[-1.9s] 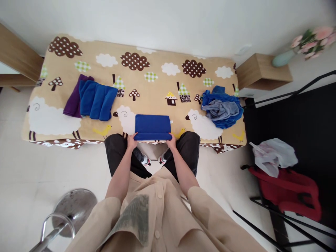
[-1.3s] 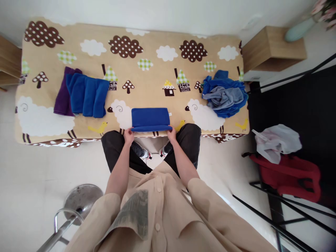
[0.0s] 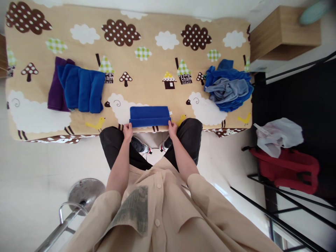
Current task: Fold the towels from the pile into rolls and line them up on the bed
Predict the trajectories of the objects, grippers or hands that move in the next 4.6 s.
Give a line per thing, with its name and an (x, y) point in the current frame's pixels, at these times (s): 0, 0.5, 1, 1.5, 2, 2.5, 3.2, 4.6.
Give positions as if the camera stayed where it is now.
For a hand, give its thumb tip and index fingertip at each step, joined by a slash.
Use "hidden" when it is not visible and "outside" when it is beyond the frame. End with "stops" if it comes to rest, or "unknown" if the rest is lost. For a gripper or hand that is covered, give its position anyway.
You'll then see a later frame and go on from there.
royal blue towel: (150, 116) (150, 117) (150, 117) (150, 116) (150, 115) (150, 116) (150, 115) (91, 108)
right hand: (169, 121)/(170, 124) (169, 122)/(168, 121) (166, 126)/(167, 119) (168, 123)/(167, 116) unknown

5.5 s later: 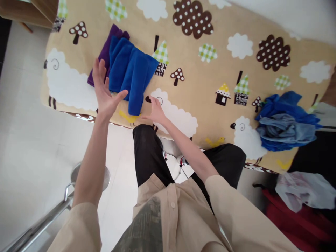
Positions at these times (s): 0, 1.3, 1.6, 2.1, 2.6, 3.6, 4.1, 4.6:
grey-blue towel with lettering: (286, 129) (297, 125) (318, 140) (221, 148) (216, 150) (203, 153) (176, 146) (174, 154)
left hand: (125, 88)/(118, 78) (159, 142)/(151, 132) (162, 148)/(155, 138) (186, 176)/(186, 161) (181, 180)/(184, 171) (165, 170)/(164, 174) unknown
right hand: (141, 116)/(148, 95) (284, 131)/(286, 128) (270, 155)/(263, 151) (200, 183)/(195, 175) (189, 194)/(182, 186) (186, 170)/(188, 170) (185, 163)/(189, 158) (194, 149)/(197, 151)

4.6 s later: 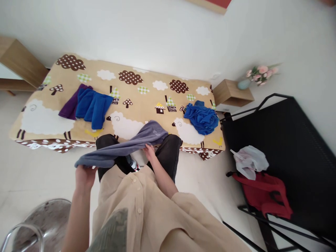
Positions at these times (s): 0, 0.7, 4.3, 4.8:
grey-blue towel with lettering: (126, 146) (131, 146) (126, 118) (142, 126)
left hand: (86, 159)/(86, 158) (136, 154)/(137, 149) (29, 103)/(32, 100) (75, 104)/(73, 105)
right hand: (144, 144)/(148, 145) (137, 150)/(137, 148) (206, 113)/(206, 112) (213, 115)/(213, 116)

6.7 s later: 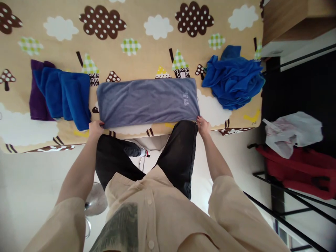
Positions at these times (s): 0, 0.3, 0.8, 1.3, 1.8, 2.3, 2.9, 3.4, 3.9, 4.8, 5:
grey-blue towel with lettering: (148, 102) (147, 103) (146, 102) (140, 101) (141, 103) (140, 102) (153, 101) (156, 102) (157, 101) (153, 102) (151, 101)
left hand: (102, 129)/(105, 125) (107, 130)/(105, 129) (126, 129)/(121, 127) (130, 130)/(121, 127) (130, 130)/(120, 127) (130, 130)/(121, 127) (104, 92)/(104, 90) (110, 89)/(110, 85) (110, 92)/(109, 89) (106, 88)/(100, 81) (114, 95)/(106, 88)
right hand: (198, 121)/(194, 119) (197, 127)/(196, 119) (180, 98)/(183, 90) (169, 92)/(173, 85) (185, 81)/(191, 77) (185, 99)/(189, 91) (189, 105)/(188, 96) stops

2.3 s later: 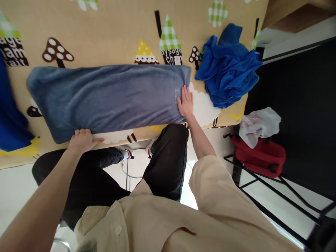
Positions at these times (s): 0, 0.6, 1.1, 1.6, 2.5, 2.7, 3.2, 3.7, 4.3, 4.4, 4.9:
grey-blue towel with lettering: (113, 99) (133, 98) (138, 98) (138, 97) (132, 99) (130, 97) (118, 98) (116, 100) (113, 100) (113, 100) (109, 100)
left hand: (102, 137)/(88, 133) (39, 81)/(39, 76) (52, 74)/(52, 66) (54, 81)/(51, 74) (45, 73)/(25, 56) (64, 87)/(42, 72) (99, 119)/(88, 106) stops
right hand: (176, 96)/(180, 85) (178, 102)/(178, 91) (178, 102)/(178, 91) (178, 101)/(178, 91) (177, 101)/(178, 91) (177, 101)/(178, 90) (183, 74)/(182, 70) (183, 62)/(184, 66) (135, 78)/(138, 64) (148, 76)/(152, 64) (175, 77)/(182, 69)

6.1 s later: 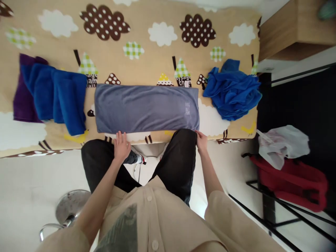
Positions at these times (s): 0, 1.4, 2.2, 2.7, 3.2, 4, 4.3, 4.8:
grey-blue towel with lettering: (147, 109) (150, 110) (147, 107) (147, 107) (146, 104) hidden hidden (123, 227)
left hand: (129, 143)/(125, 133) (153, 133)/(153, 133) (153, 136)/(154, 137) (153, 136)/(154, 137) (131, 131)/(130, 134) unknown
right hand: (197, 131)/(193, 130) (180, 139)/(184, 132) (156, 90)/(155, 87) (153, 86)/(155, 86) (163, 69)/(161, 67) unknown

